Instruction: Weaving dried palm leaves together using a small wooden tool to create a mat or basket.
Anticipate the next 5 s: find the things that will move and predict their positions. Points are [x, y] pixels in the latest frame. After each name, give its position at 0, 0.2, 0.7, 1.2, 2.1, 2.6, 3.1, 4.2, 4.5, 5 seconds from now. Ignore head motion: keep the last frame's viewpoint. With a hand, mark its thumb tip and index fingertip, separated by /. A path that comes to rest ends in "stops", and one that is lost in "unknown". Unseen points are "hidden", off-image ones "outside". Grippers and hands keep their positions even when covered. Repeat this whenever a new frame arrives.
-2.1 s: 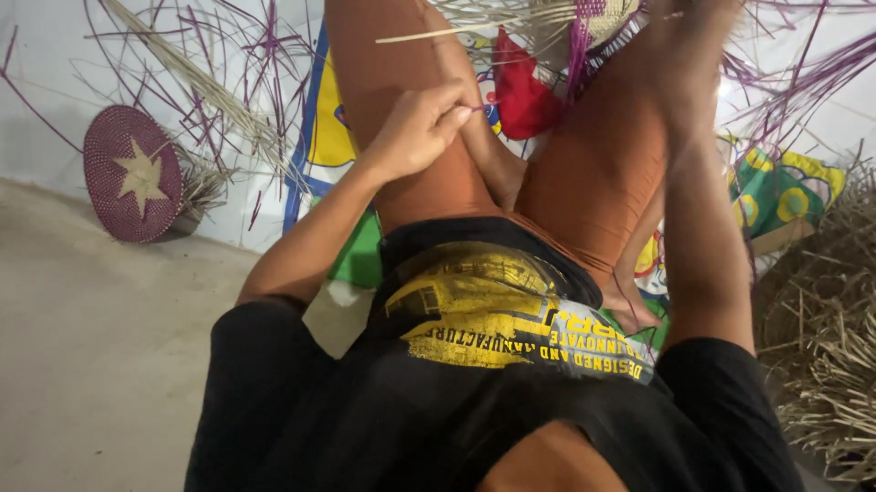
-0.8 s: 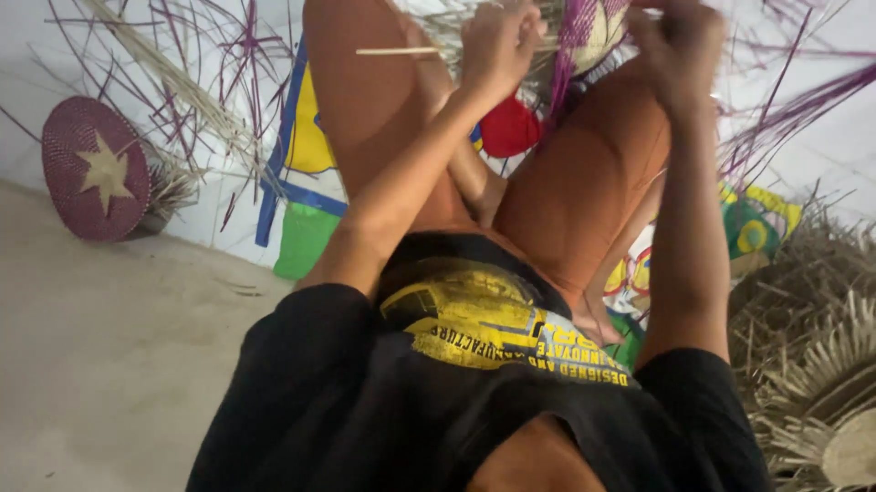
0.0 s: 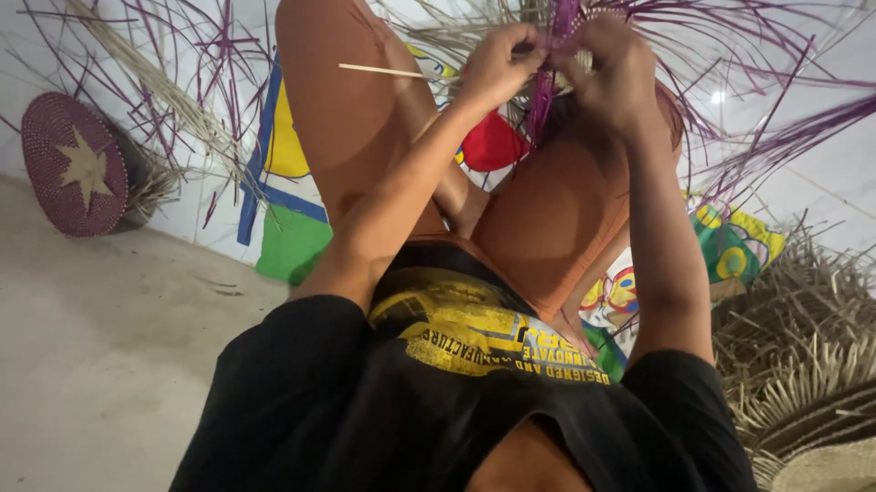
purple and cream partly woven basket: [575, 38] [583, 34] [581, 30] [572, 53] [585, 43] [582, 62] [591, 64] stops
purple palm leaf strip: hidden [546, 92] [551, 82] [578, 12] hidden hidden hidden hidden hidden hidden
left hand: [540, 58]/[540, 55] [542, 55]/[541, 57] [545, 57]/[542, 59] [545, 55]/[540, 57] [557, 51]/[538, 56] [541, 66]/[536, 48] [536, 149]/[533, 147] [579, 151]/[578, 142] [546, 138]/[547, 129] [555, 152]/[559, 142]
right hand: [560, 60]/[565, 50] [559, 92]/[554, 85] [558, 75]/[556, 64] [584, 6]/[593, 4] [540, 93]/[553, 95] [555, 147]/[564, 137] [558, 149]/[563, 149] [675, 155]/[676, 149] [688, 147]/[691, 142] [684, 134]/[685, 132]

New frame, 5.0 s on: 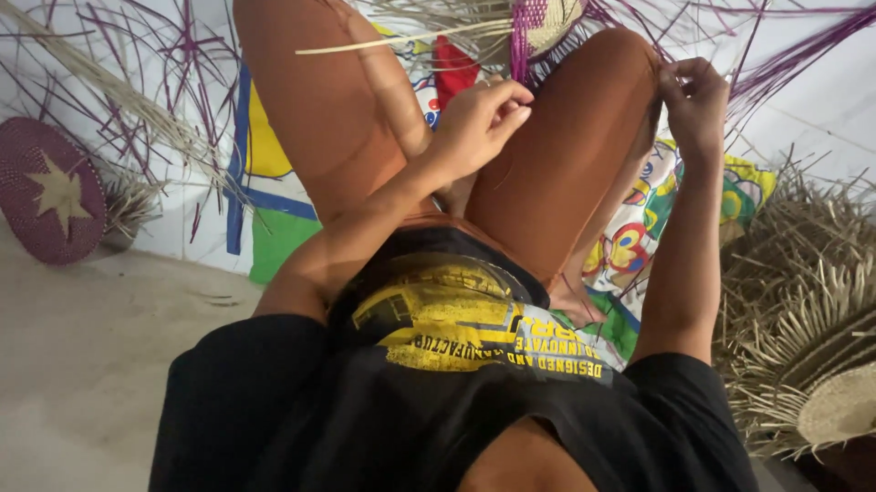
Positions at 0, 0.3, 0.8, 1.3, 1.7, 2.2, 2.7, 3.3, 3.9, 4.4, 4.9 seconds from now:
purple and cream partly woven basket: [546, 22] [546, 22] [546, 22] [546, 22] [546, 22] [546, 22] [546, 22] [546, 22] outside stops
cream palm leaf strip: hidden hidden [646, 92] [531, 67] [506, 54] hidden hidden [510, 7] [516, 3] [521, 2] outside
purple palm leaf strip: hidden hidden [640, 74] [769, 28] [721, 18] [617, 82] [537, 97] hidden hidden hidden hidden
left hand: [523, 115]/[526, 103] [521, 111]/[523, 100] [524, 85]/[521, 87] [449, 100]/[447, 107] [470, 58]/[475, 55] [505, 91]/[505, 85] [510, 69]/[518, 57] [494, 13]/[481, 9] [499, 8]/[486, 8] [504, 8]/[502, 6] [507, 6]/[509, 9]
right hand: [662, 79]/[663, 76] [663, 77]/[664, 70] [548, 92]/[541, 85] [664, 12]/[662, 13] [620, 16]/[611, 5] [516, 60]/[519, 53] [534, 97]/[522, 82] [554, 12]/[556, 6] [545, 5]/[547, 3] [549, 5]/[550, 3] [555, 8]/[552, 1]

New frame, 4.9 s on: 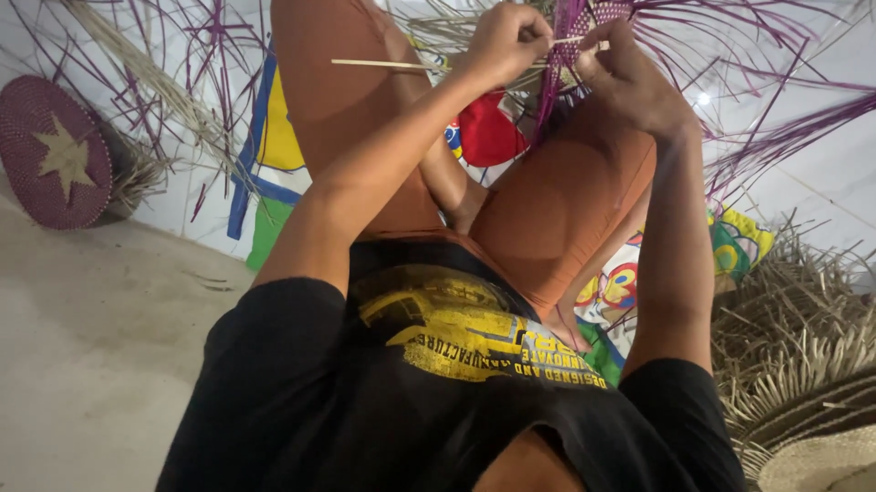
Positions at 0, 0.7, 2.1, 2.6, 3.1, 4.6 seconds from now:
purple and cream partly woven basket: [586, 30] [574, 30] [566, 42] [562, 39] [550, 43] [558, 29]
left hand: [547, 43]/[547, 46] [542, 45]/[544, 44] [540, 41]/[541, 38] [539, 39]/[537, 40] stops
right hand: [594, 51]/[591, 45] [588, 46]/[566, 54] [571, 53]/[566, 29] [548, 51]/[549, 39] [546, 36]/[555, 24] [575, 59]/[580, 59]

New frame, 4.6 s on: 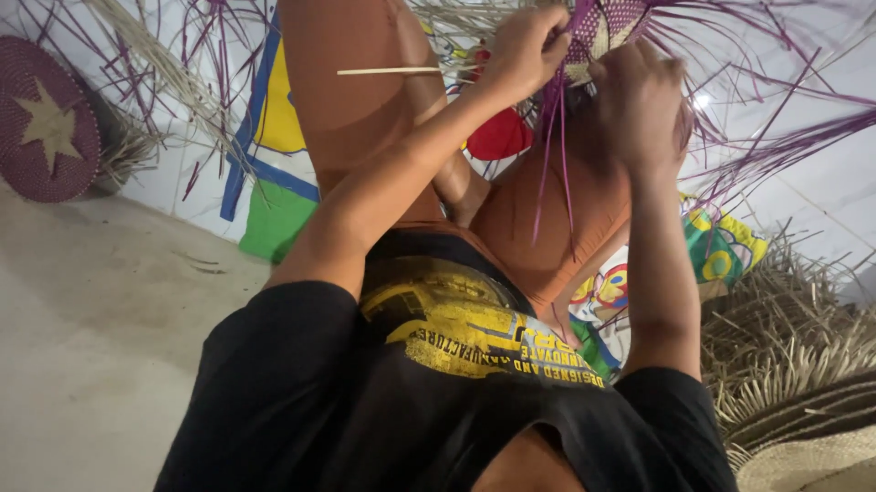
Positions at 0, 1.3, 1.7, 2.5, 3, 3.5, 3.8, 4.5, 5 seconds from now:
purple and cream partly woven basket: [597, 33] [587, 40] [597, 49] [587, 39] [578, 55] stops
left hand: [565, 37]/[558, 35] [562, 51]/[559, 35] [569, 34]/[558, 36] [539, 40]/[544, 44] [550, 42]/[547, 41] [548, 49]/[551, 48] stops
right hand: [600, 62]/[606, 62] [575, 48]/[569, 37] [561, 50]/[558, 29] [584, 63]/[581, 51] [566, 34]/[567, 27] [560, 46]/[562, 38] [562, 62]/[557, 59] [566, 63]/[563, 63] [568, 65]/[559, 53]

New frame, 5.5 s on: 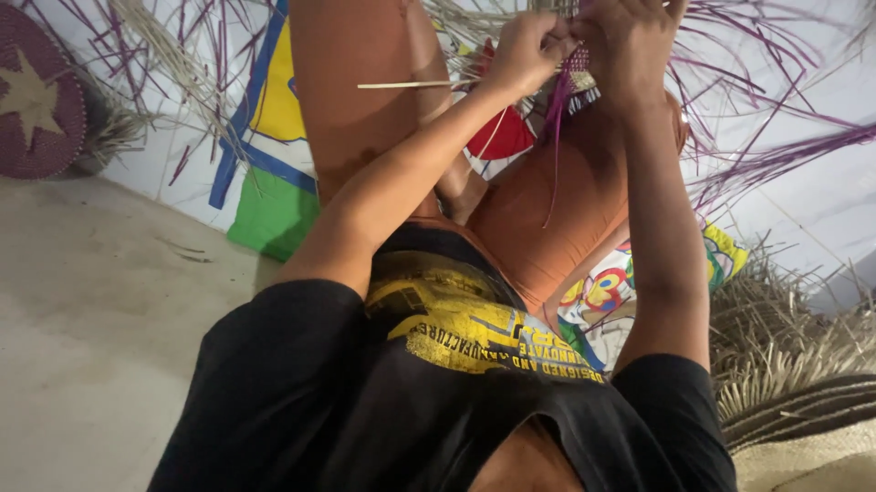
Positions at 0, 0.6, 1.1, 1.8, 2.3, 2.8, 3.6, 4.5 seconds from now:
purple and cream partly woven basket: [583, 57] [585, 52] [595, 34] [598, 39] [584, 59] [582, 60] [587, 42] [609, 36]
left hand: [567, 46]/[563, 45] [558, 38]/[561, 44] [561, 39]/[552, 44] [566, 36]/[554, 43] [571, 48]/[562, 52] [564, 38]/[554, 39] [570, 35]/[567, 39] [566, 27]/[561, 28]
right hand: [581, 20]/[582, 19] [565, 30]/[584, 21] [580, 77]/[570, 73] [625, 65]/[611, 69] unknown

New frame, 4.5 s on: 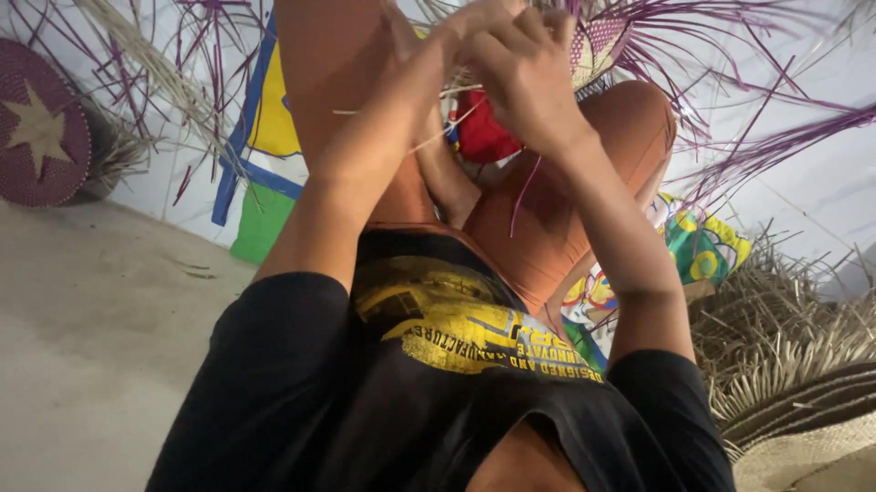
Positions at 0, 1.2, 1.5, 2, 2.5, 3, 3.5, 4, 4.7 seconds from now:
purple and cream partly woven basket: [594, 44] [568, 56] [568, 55] [568, 50] [571, 51] [571, 57] stops
right hand: [478, 65]/[461, 44] [559, 26]/[566, 22] [559, 35]/[559, 28] [559, 47]/[562, 44] [562, 52]/[560, 47] [560, 32]/[570, 21] [573, 33]/[573, 35] [568, 35]/[576, 30] [566, 51]/[562, 37]

